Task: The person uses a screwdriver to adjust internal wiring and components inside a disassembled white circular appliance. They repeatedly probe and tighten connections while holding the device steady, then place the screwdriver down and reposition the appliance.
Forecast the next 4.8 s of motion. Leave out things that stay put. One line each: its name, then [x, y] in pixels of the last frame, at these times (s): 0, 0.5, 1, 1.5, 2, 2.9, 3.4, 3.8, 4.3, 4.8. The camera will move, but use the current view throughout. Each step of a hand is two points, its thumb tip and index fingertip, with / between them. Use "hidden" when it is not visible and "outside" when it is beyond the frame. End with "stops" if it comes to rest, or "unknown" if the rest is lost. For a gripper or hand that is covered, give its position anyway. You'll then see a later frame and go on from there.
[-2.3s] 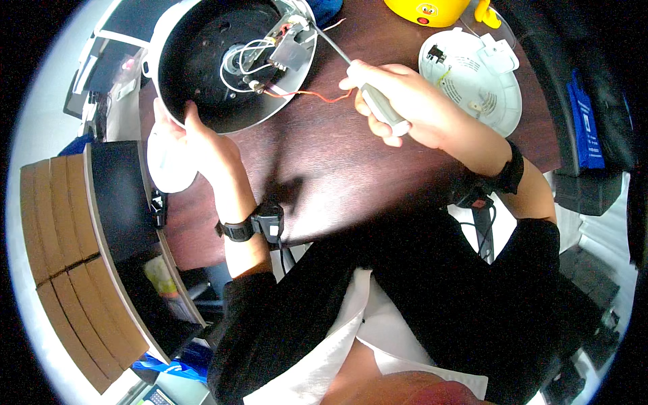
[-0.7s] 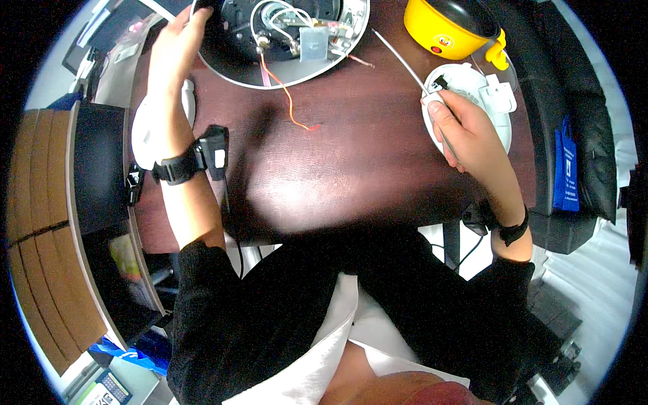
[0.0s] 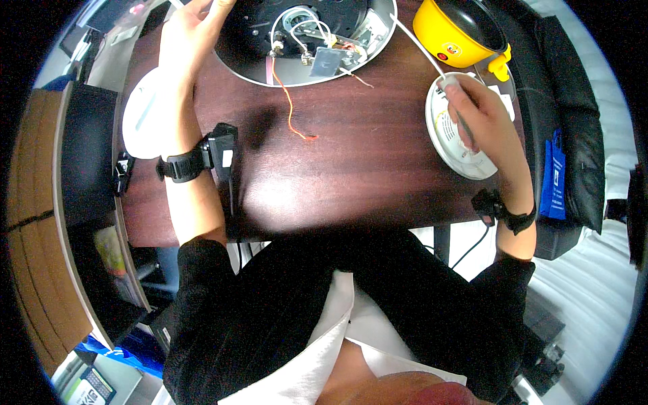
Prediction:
white round rice cooker body: [302, 28] [295, 29] [276, 16] [286, 12] [291, 14] [290, 14] [285, 15] [287, 11] [282, 9] [281, 10]
screwdriver with grey and white handle: [448, 83] outside outside [430, 73] [422, 91] [418, 88] [412, 90] [407, 90] [383, 69] [398, 84]
left hand: outside [238, 1]/[214, 0] outside outside outside outside outside outside outside outside
right hand: [444, 88]/[437, 94] [393, 2]/outside outside [427, 82]/[431, 66] [418, 98]/[424, 81] [413, 92]/[427, 94] [405, 94]/[421, 105] [401, 93]/[416, 108] [393, 61]/[358, 78] [392, 78]/[389, 106]

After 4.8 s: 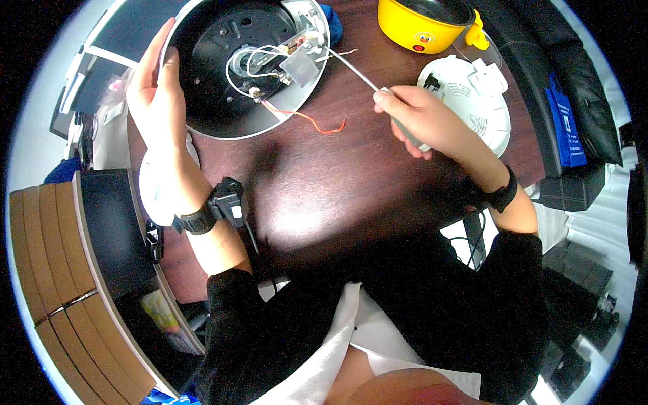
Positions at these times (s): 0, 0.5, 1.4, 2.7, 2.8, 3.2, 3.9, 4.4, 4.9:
white round rice cooker body: [245, 63] [250, 64] [245, 68] [235, 75] [235, 75] [235, 77] [233, 79] [222, 80] [212, 78]
screwdriver with grey and white handle: [382, 96] [384, 88] [387, 85] [379, 81] [379, 82] [378, 82] [376, 78] [359, 72] [336, 75]
left hand: [170, 50]/[169, 25] [179, 49]/[178, 23] [174, 52]/[171, 25] [159, 56]/[159, 34] [160, 55]/[160, 32] [160, 55]/[159, 32] [162, 62]/[158, 32] [148, 64]/[143, 38] [141, 68]/[139, 49]
right hand: [374, 94]/[381, 119] [381, 76]/[382, 109] [372, 94]/[405, 110] [376, 93]/[399, 87] [377, 94]/[400, 88] [375, 91]/[399, 90] [372, 88]/[398, 87] [346, 84]/[381, 100] [337, 59]/[335, 93]

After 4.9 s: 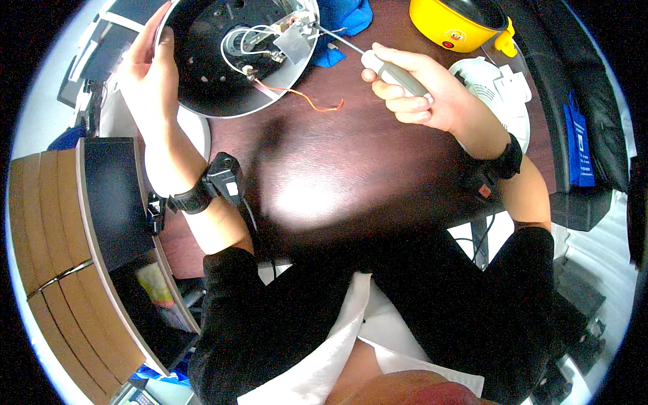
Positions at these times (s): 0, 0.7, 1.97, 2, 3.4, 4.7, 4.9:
white round rice cooker body: [239, 47] [240, 50] [247, 54] [246, 54] [227, 49] [232, 49] [222, 49]
screwdriver with grey and white handle: [371, 60] [402, 51] [392, 48] [392, 48] [350, 35] [366, 39] [348, 33]
left hand: [165, 29]/[164, 9] [159, 44]/[162, 14] [156, 54]/[147, 29] [156, 53]/[148, 27] [157, 62]/[152, 22] [160, 53]/[162, 7] [150, 58]/[149, 20]
right hand: [374, 44]/[367, 77] [394, 60]/[415, 59] [384, 57]/[412, 54] [384, 57]/[413, 55] [352, 21]/[338, 53] [363, 24]/[367, 60] [354, 19]/[347, 52]

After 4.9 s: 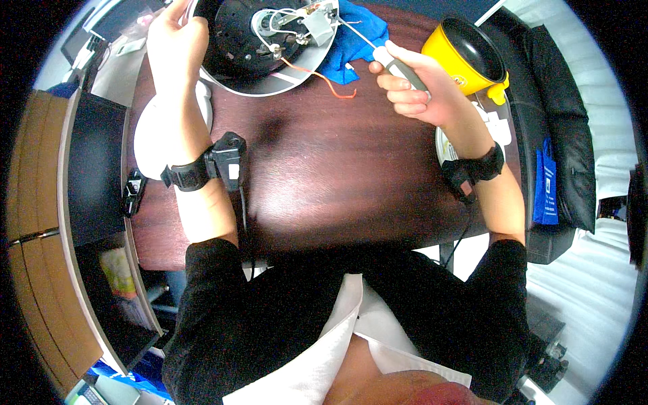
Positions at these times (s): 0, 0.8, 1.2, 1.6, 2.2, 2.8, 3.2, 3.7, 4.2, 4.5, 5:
white round rice cooker body: [263, 34] [267, 36] [270, 36] [272, 34] [278, 34] [268, 33] [263, 33] [267, 32] [272, 34] [269, 38] [260, 33]
screwdriver with grey and white handle: [381, 55] [415, 60] [412, 49] [411, 52] [406, 56] [401, 57] [396, 48] [376, 54] [415, 49] [407, 51] [393, 42]
left hand: [193, 17]/outside [193, 15]/outside [195, 19]/outside [195, 18]/outside [211, 20]/outside [200, 26]/outside [193, 27]/outside [193, 23]/outside [197, 22]/outside [195, 23]/outside [188, 11]/outside
right hand: [389, 44]/[376, 71] [408, 70]/[430, 68] [405, 55]/[424, 58] [406, 57]/[426, 59] [399, 62]/[423, 66] [393, 64]/[415, 65] [383, 54]/[406, 57] [369, 49]/[374, 73] [403, 56]/[425, 51] [394, 58]/[417, 56] [375, 45]/[406, 60]

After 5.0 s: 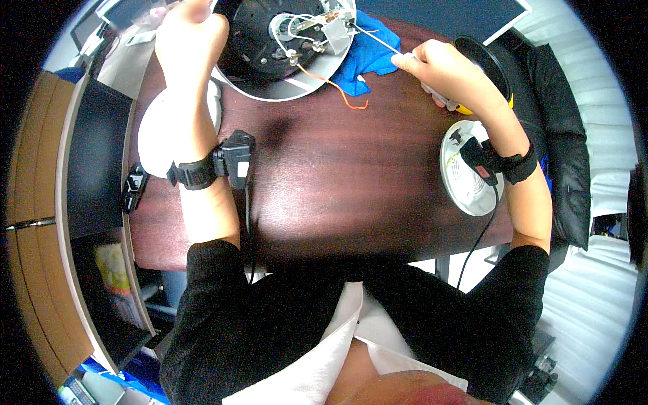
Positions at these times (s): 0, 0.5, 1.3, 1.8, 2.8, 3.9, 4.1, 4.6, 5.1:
white round rice cooker body: [280, 38] [277, 34] [277, 55] [273, 79] [303, 85] [327, 89] [321, 89] stops
screwdriver with grey and white handle: [407, 60] [395, 61] [376, 39] [393, 82] [377, 143] [405, 143] [413, 134] [412, 131] [415, 124]
left hand: [212, 7]/outside [204, 19]/outside [209, 37]/[212, 6] [202, 99]/[189, 63] [305, 53]/[317, 29] [304, 83]/[349, 38] [334, 71]/[332, 32] [337, 54]/[364, 33] [307, 60]/[362, 37]
right hand: [390, 61]/[417, 78] [390, 47]/[388, 79] [354, 37]/[357, 28] [371, 88]/[373, 77] [375, 156]/[369, 148] [400, 149]/[401, 135] [407, 140]/[409, 128] [405, 138]/[409, 123] [409, 132]/[415, 114]

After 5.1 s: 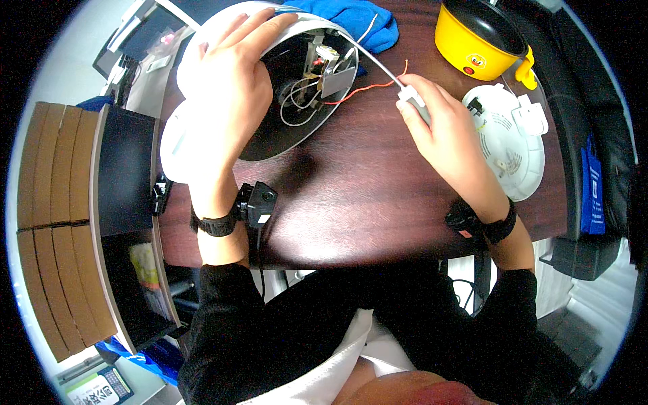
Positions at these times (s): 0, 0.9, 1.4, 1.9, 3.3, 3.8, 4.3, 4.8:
white round rice cooker body: [269, 78] [271, 81] [269, 83] [270, 83] [261, 123] [267, 104] [274, 94] [276, 89]
screwdriver with grey and white handle: [407, 93] [415, 104] [414, 104] [418, 111] [414, 122] [409, 127] [404, 126] [416, 132]
left hand: [248, 54]/[296, 14] [244, 56]/[274, 22] [238, 60]/[259, 5] [232, 76]/[283, 16] [233, 129]/[196, 74] [226, 141]/[225, 65] [242, 168]/[195, 115] [229, 156]/[194, 114]
right hand: [401, 104]/[405, 82] [408, 114]/[412, 90] [407, 115]/[410, 91] [411, 122]/[414, 96] [408, 133]/[409, 108] [401, 141]/[403, 113] [398, 139]/[400, 111] [408, 146]/[409, 117]

